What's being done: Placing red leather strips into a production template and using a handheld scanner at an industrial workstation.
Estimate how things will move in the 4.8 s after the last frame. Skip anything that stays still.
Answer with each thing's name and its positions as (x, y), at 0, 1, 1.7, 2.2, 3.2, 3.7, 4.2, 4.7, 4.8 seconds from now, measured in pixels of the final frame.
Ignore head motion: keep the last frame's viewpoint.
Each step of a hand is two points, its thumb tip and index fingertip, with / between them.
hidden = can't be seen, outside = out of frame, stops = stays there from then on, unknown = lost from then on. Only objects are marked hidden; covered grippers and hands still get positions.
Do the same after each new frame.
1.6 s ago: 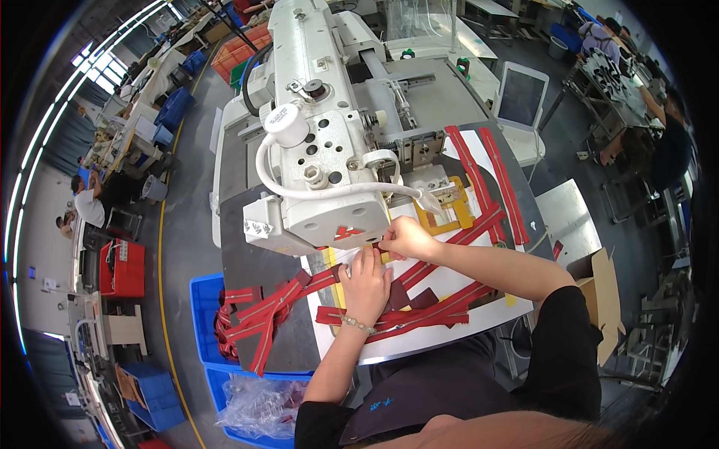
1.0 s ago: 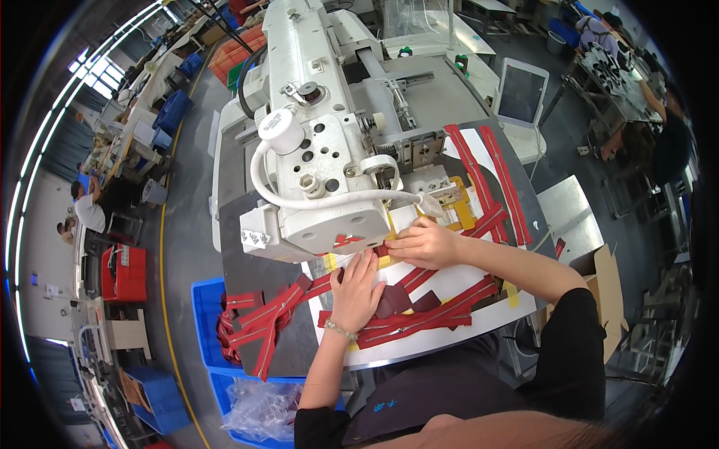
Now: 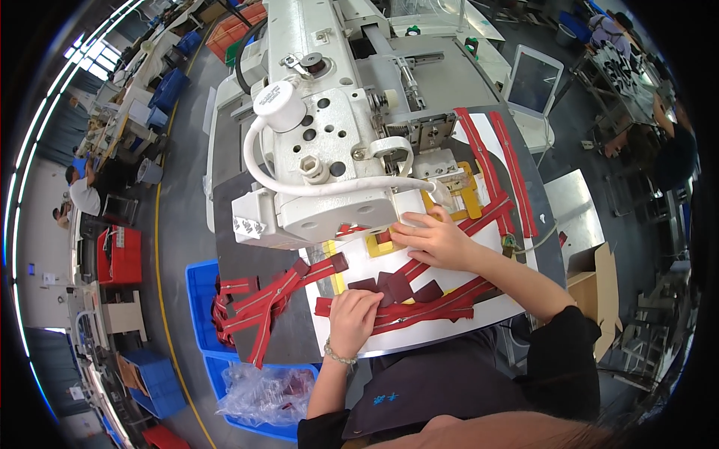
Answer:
red zipper strip: (433, 306) (416, 303) (435, 220) (435, 217) (447, 211) stops
left hand: (377, 303)/(379, 296) (371, 316)/(369, 309) (432, 275)/(419, 242) (434, 268)/(411, 230) (421, 292)/(405, 258) (425, 291)/(400, 254) (425, 293)/(402, 255) (427, 303)/(403, 261) (427, 306)/(403, 263)
right hand: (412, 253)/(400, 239) (466, 294)/(468, 290) (476, 198)/(480, 201) (468, 203)/(477, 203) (423, 230)/(411, 226) (430, 236)/(415, 227) (435, 235)/(417, 226) (438, 241)/(420, 233) (436, 241)/(419, 233)

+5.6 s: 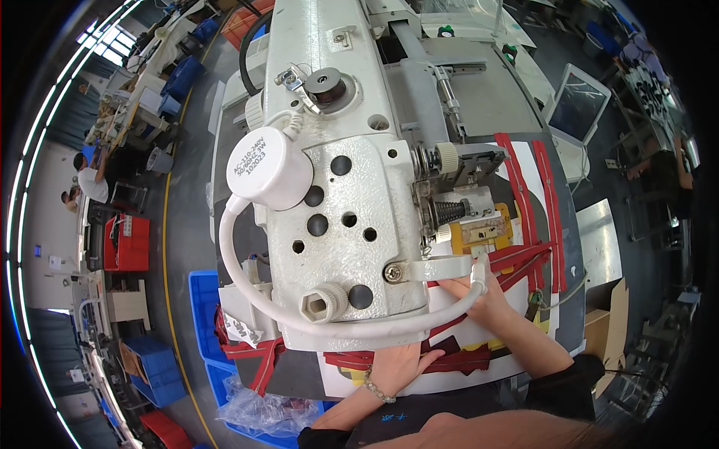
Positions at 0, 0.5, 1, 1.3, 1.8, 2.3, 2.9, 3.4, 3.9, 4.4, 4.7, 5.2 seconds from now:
left hand: (441, 354)/(419, 312) (441, 353)/(419, 311) (439, 351)/(417, 311) (439, 351)/(418, 312) (436, 344)/(417, 309) (435, 339)/(420, 306) (432, 337)/(420, 303) (433, 338)/(422, 303) (433, 339)/(422, 302) stops
right hand: (459, 291)/(444, 278) (458, 292)/(445, 279) (457, 292)/(444, 279) (457, 293)/(445, 282) (456, 294)/(443, 282) (441, 292)/(432, 285) (417, 290)/(406, 277) (453, 290)/(435, 280) stops

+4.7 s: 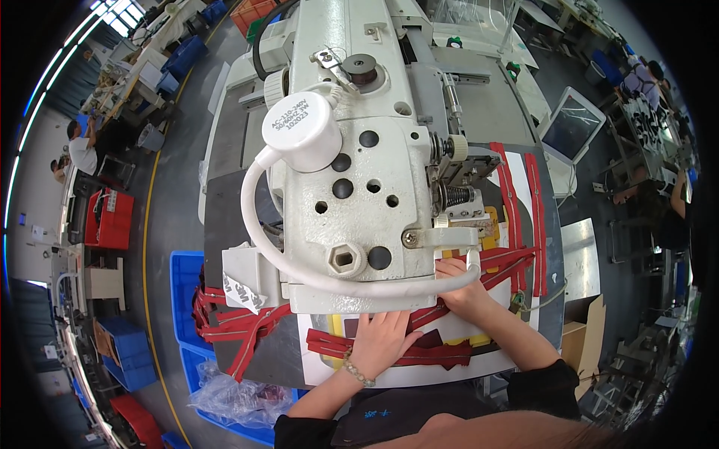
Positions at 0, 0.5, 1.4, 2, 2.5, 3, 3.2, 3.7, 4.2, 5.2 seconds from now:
left hand: (419, 334)/(409, 296) (420, 336)/(409, 297) (416, 342)/(402, 305) (415, 327)/(406, 295) (412, 319)/(408, 294) (414, 326)/(409, 298) (412, 329)/(407, 301) (413, 332)/(409, 302) (416, 332)/(410, 301) (374, 298)/(378, 290)
right hand: (438, 289)/(423, 274) (435, 289)/(420, 276) (434, 295)/(421, 279) (433, 288)/(418, 272) (439, 285)/(423, 274) (438, 289)/(423, 278) (435, 292)/(421, 280) (431, 294)/(418, 277) (430, 295)/(416, 279) (422, 291)/(416, 284)

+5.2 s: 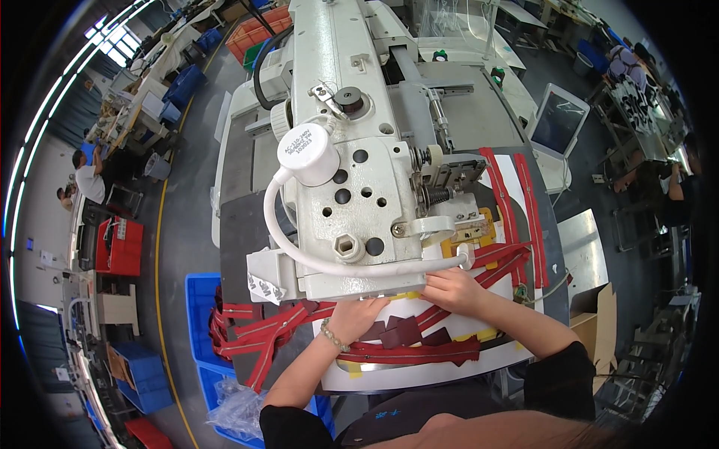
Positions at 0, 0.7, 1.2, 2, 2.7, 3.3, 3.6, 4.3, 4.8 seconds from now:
red zipper strip: (481, 253) (478, 254) (476, 255) (465, 261) (465, 258) (451, 261) (452, 260) (464, 258) (467, 255)
left hand: (383, 304)/(387, 297) (381, 302)/(397, 283) (384, 303)/(393, 285) (387, 302)/(391, 284) (388, 300)/(394, 282) (391, 297)/(387, 278) (385, 296)/(380, 276) (381, 296)/(385, 278) (380, 297)/(386, 278)
right hand: (427, 293)/(421, 287) (428, 294)/(422, 290) (418, 297)/(409, 286) (410, 297)/(405, 276) stops

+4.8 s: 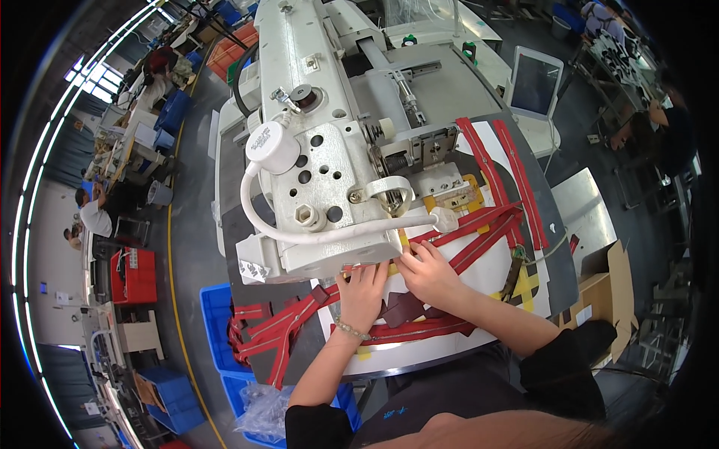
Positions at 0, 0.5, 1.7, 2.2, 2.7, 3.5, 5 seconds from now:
red zipper strip: (458, 226) (456, 228) (458, 218) (455, 228) (460, 228) (460, 235) (428, 319)
red zipper strip with leather end tab: (285, 333) (285, 333) (295, 348) (285, 359) stops
left hand: (380, 279)/(383, 260) (375, 276)/(378, 256) (379, 273)/(370, 259) (381, 282)/(357, 256) (372, 275)/(361, 269) (362, 268)/(363, 268) (390, 305)/(401, 304)
right hand: (409, 274)/(400, 257) (417, 275)/(404, 263) (413, 265)/(405, 256) (410, 268)/(410, 258) (403, 231)/(409, 205) (400, 254)/(410, 251) (417, 304)/(418, 307)

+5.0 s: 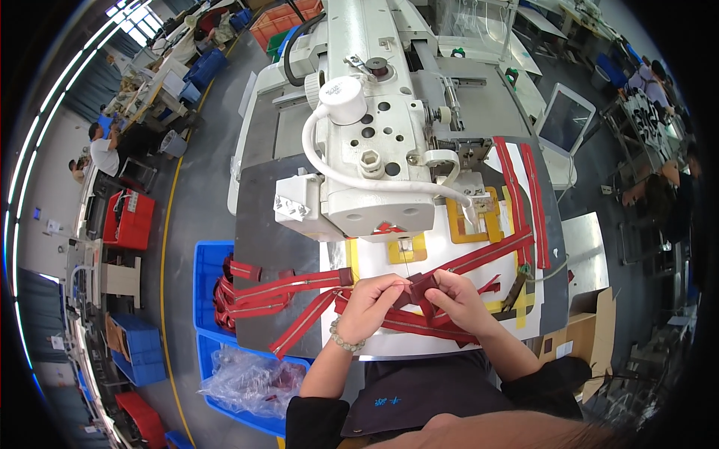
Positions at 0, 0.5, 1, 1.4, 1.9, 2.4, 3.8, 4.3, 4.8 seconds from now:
red zipper strip: (433, 309) (431, 310) (432, 305) (436, 305) (438, 306) (438, 307) (431, 305) (429, 305) (417, 299)
red zipper strip with leather end tab: (306, 320) (306, 320) (306, 320) (306, 320) (306, 320) (306, 320) (306, 320) (306, 320) (319, 283)
left hand: (400, 287)/(410, 289) (405, 292)/(411, 286) (413, 292)/(412, 275) (417, 288)/(416, 277) (418, 287)/(414, 278) (419, 288)/(413, 279) (418, 271)/(407, 282) (413, 265)/(405, 280) (345, 275)/(337, 253)
right hand: (425, 292)/(425, 296) (426, 294)/(425, 295) (430, 294)/(425, 284) (434, 290)/(433, 285) (434, 282)/(437, 289) (433, 283)/(436, 291) (430, 286)/(434, 294) (428, 277)/(428, 289) (437, 322)/(422, 297)

